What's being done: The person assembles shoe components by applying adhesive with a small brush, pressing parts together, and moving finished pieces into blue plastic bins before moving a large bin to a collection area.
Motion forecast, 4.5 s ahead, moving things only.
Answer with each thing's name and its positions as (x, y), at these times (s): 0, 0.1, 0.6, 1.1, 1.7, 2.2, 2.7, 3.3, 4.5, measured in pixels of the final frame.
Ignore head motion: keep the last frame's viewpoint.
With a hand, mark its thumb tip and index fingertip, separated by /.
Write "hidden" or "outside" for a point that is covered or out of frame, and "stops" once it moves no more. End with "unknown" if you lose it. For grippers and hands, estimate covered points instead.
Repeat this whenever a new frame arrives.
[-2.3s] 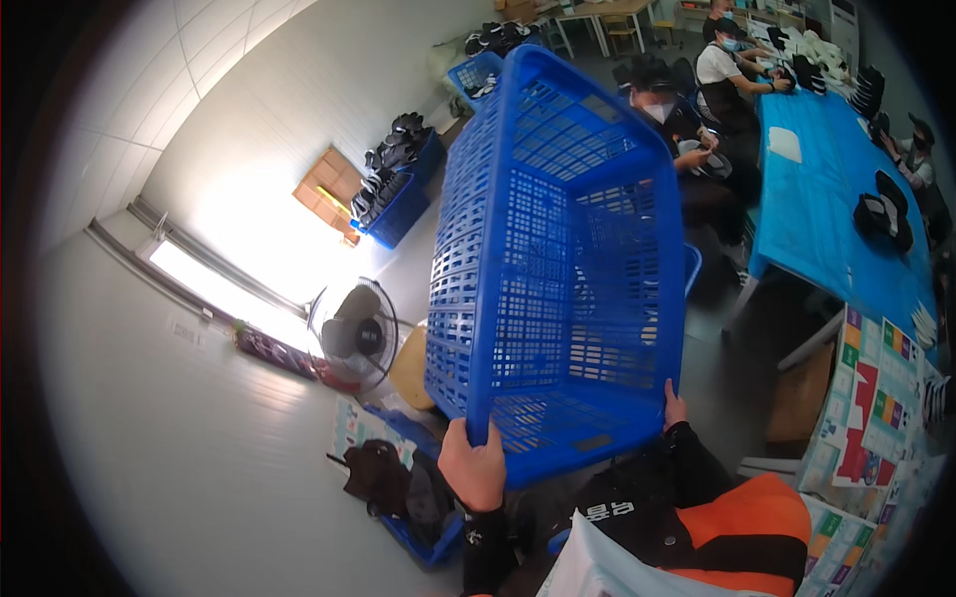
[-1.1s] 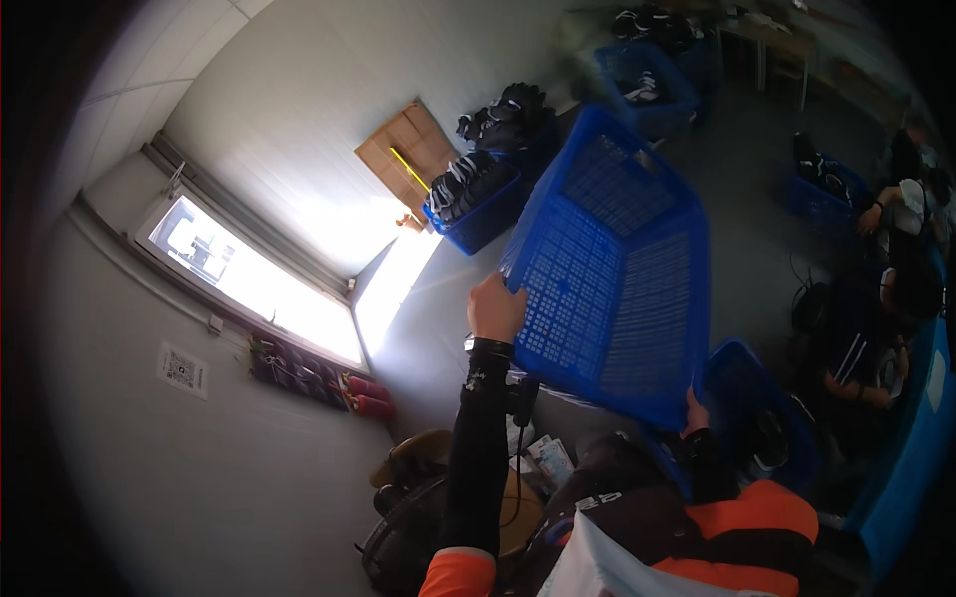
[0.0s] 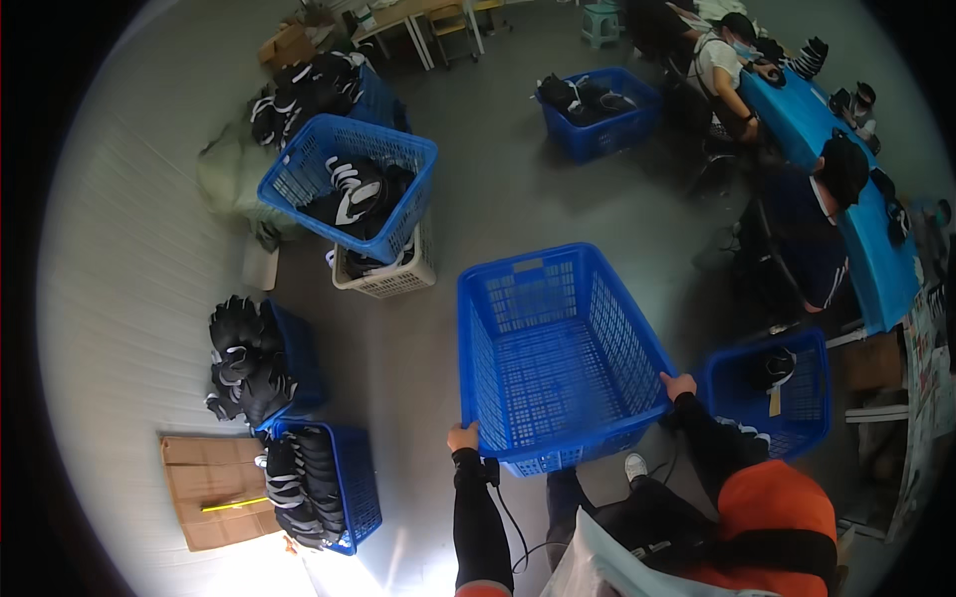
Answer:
empty dark blue plastic basket: (556, 358) (552, 354) (527, 292) (472, 130) stops
short stack of black and white padded liners: hidden hidden hidden hidden (337, 260) (337, 260) (337, 260) (346, 258) (263, 214)
left hand: (476, 422)/(465, 426) (475, 413)/(465, 418) (491, 365)/(510, 372) (486, 290)/(492, 301) (409, 489)/(417, 483) (355, 430)/(364, 430) (313, 341)/(308, 341) (334, 262)/(335, 258) (239, 229)/(241, 222)
right hand: (659, 374)/(676, 383) (651, 368)/(669, 377) (617, 320)/(633, 334) (591, 279)/(601, 282) (507, 299)/(510, 304) (430, 289)/(435, 291) (451, 283)/(452, 289) (354, 348)/(356, 356) (354, 304)/(357, 310)

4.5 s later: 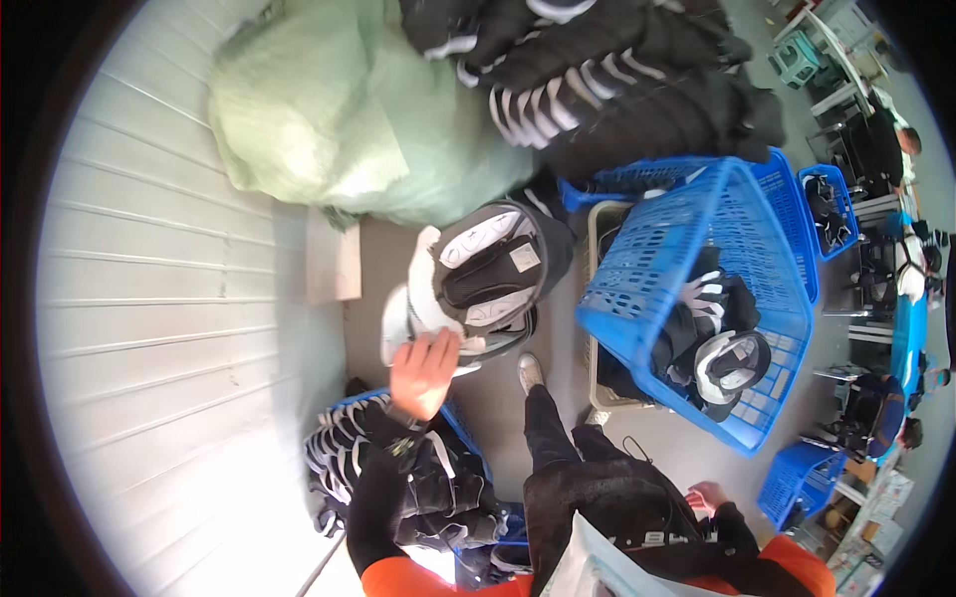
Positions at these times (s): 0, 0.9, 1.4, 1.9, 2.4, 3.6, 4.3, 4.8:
short stack of black and white padded liners: (481, 281) (835, 383) (727, 285) stops
thick stack of black and white padded liners: (541, 194) (541, 194) (541, 194) (541, 194) (520, 233) (428, 247) (733, 271) (719, 258)
left hand: (453, 360)/(456, 338) (875, 540)/(889, 519) (660, 406)/(674, 367) (499, 263)/(476, 272) (518, 229)/(502, 250) (431, 290)/(431, 275) (733, 578)/(800, 547) (720, 473)/(808, 433)
right hand: (693, 488)/(689, 491) (686, 466)/(681, 472) (747, 440)/(748, 439) (713, 408)/(726, 389) (733, 432)/(741, 415) (741, 396)/(740, 396) (767, 433)/(763, 430) (735, 467)/(733, 462)

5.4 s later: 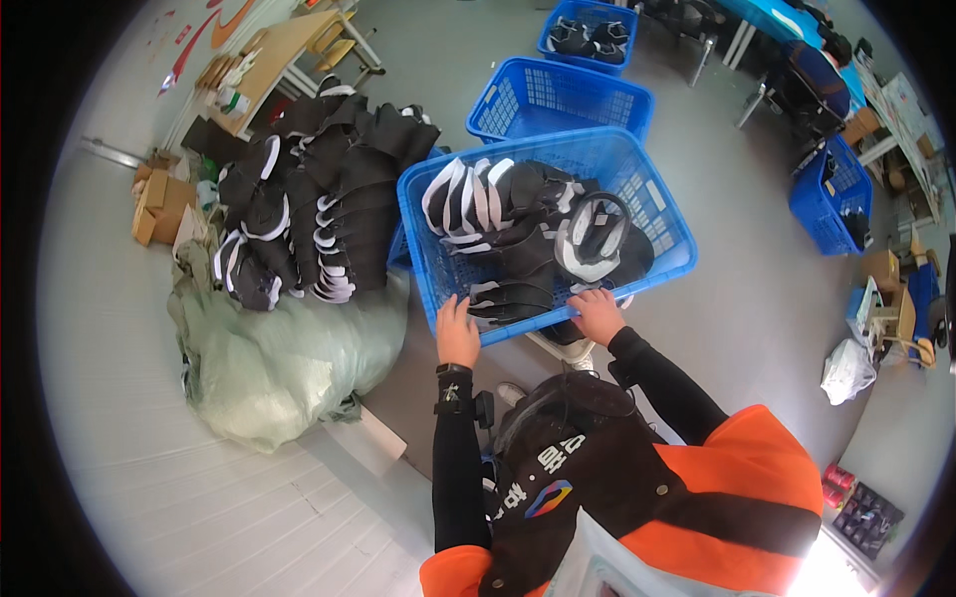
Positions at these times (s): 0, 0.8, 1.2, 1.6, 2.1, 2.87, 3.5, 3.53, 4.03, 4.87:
black padded liner with white rim: (466, 304) (466, 304) (466, 304) (459, 315) (326, 361) (432, 237) (504, 274) (504, 274) hidden hidden
left hand: (471, 322)/(464, 299) (466, 341)/(464, 339) (495, 307)/(495, 307) (464, 323)/(457, 326) (376, 406)/(369, 396) (466, 399)/(462, 380) (545, 361)/(524, 339) (548, 373)/(530, 354) (582, 483)/(579, 483) (659, 465)/(665, 458)
right hand: (576, 321)/(571, 304) (570, 334)/(571, 318) (599, 364)/(610, 352) (563, 346)/(563, 331) (515, 332)/(514, 320) (557, 320)/(551, 300) (588, 320)/(582, 313) (587, 320)/(582, 314) (479, 415)/(476, 410) (502, 506)/(488, 501)

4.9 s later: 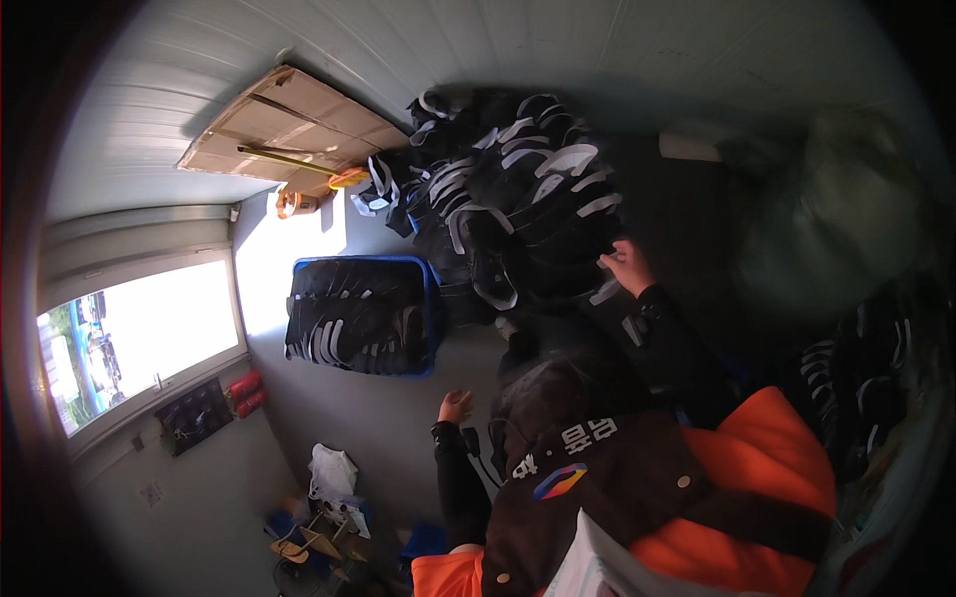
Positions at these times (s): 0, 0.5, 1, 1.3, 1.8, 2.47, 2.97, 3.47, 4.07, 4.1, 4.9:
stack of black liners with grey trim: (568, 221) (568, 221) (602, 221) (580, 202) (555, 240) (571, 220) (419, 413) (391, 567) (382, 595) outside outside
black padded liner with grey rim: (487, 254) (487, 254) (487, 254) (487, 254) (479, 258) (513, 261) (353, 518) outside outside outside outside
left hand: (470, 392)/(463, 389) (494, 333)/(483, 328) (560, 300)/(579, 293) (543, 261)/(551, 258) (494, 301)/(479, 301) (552, 280)/(542, 266) (377, 486)/(353, 500) outside outside outside outside
right hand: (600, 258)/(612, 245) (609, 263)/(625, 227) (585, 226)/(580, 207) (562, 207)/(568, 194) (539, 190)/(544, 186) (553, 180)/(556, 180) (412, 428)/(418, 413) (382, 563)/(389, 550) (370, 596)/(373, 591) outside/(376, 595) outside

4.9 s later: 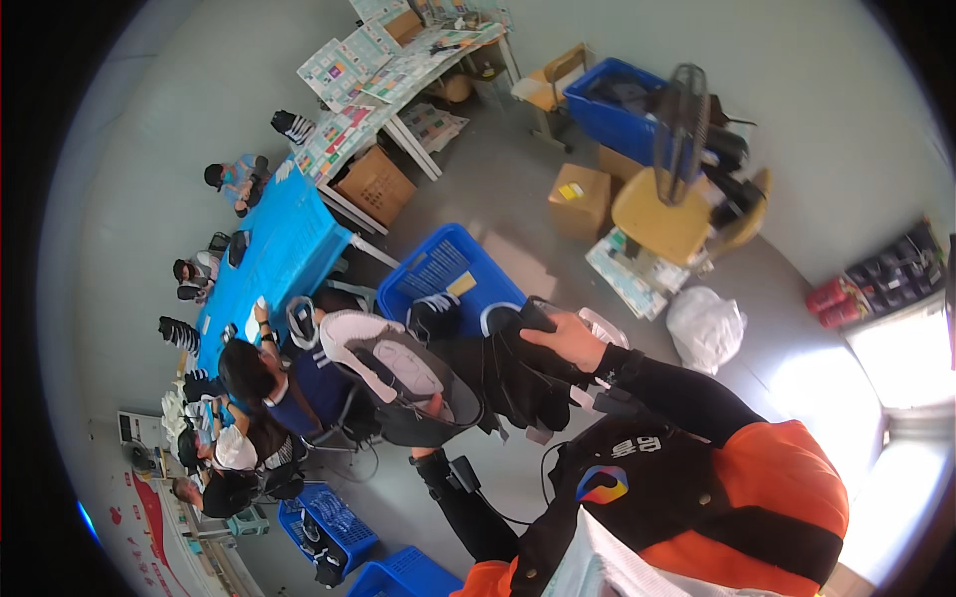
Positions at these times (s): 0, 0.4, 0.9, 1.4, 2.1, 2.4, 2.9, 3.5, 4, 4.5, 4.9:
stack of black liners with grey trim: (515, 373) (460, 234) (419, 111) (396, 87) (355, 99) stops
black padded liner with grey rim: (397, 376) (365, 279) (359, 132) (355, 113) (334, 120) (325, 107) (370, 46) (397, 45) (398, 49) (388, 35) (387, 33)
left hand: (442, 405)/(424, 391) (430, 309)/(420, 304) (397, 163)/(391, 162) (385, 131)/(383, 134) (355, 129)/(356, 133) (334, 126)/(336, 130) (377, 64)/(381, 64) (395, 71)/(393, 73) (392, 76)/(396, 77) (378, 64)/(375, 71) (387, 55)/(383, 60)
right hand: (526, 335)/(524, 334) (441, 197)/(444, 201) (410, 93)/(414, 97) (380, 88)/(389, 88) (342, 107)/(344, 106) (333, 87)/(321, 89) (380, 42)/(365, 39) (405, 58)/(405, 59) (405, 61)/(406, 64) (402, 48)/(399, 47) (439, 59)/(436, 55)

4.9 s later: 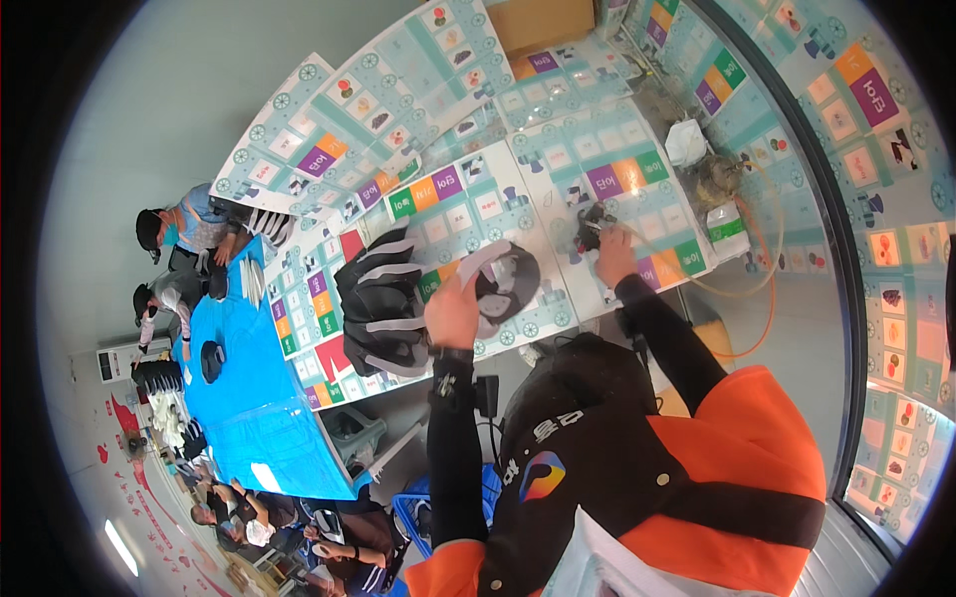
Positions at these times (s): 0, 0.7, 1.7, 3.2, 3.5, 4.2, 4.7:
black padded liner with grey rim: (499, 284) (523, 259) (519, 272) (529, 261) (496, 275) (201, 363) (201, 363)
glue spray gun with orange hose: (595, 231) (561, 280) (554, 277) (569, 268) (562, 288) (580, 213) (560, 237)
black padded liner with grey rim: hidden hidden hidden hidden hidden (383, 351) (326, 406)
left hand: (474, 276)/(460, 285) (507, 244)/(490, 254) (504, 259)/(489, 260) (516, 253)/(501, 258) (471, 275)/(461, 285) (402, 358)/(399, 367) (337, 428)/(336, 430)
right hand: (599, 257)/(600, 235) (573, 291)/(567, 284) (566, 282)/(561, 281) (580, 275)/(577, 273) (578, 301)/(569, 294) (578, 236)/(574, 211) (402, 352)/(383, 348)

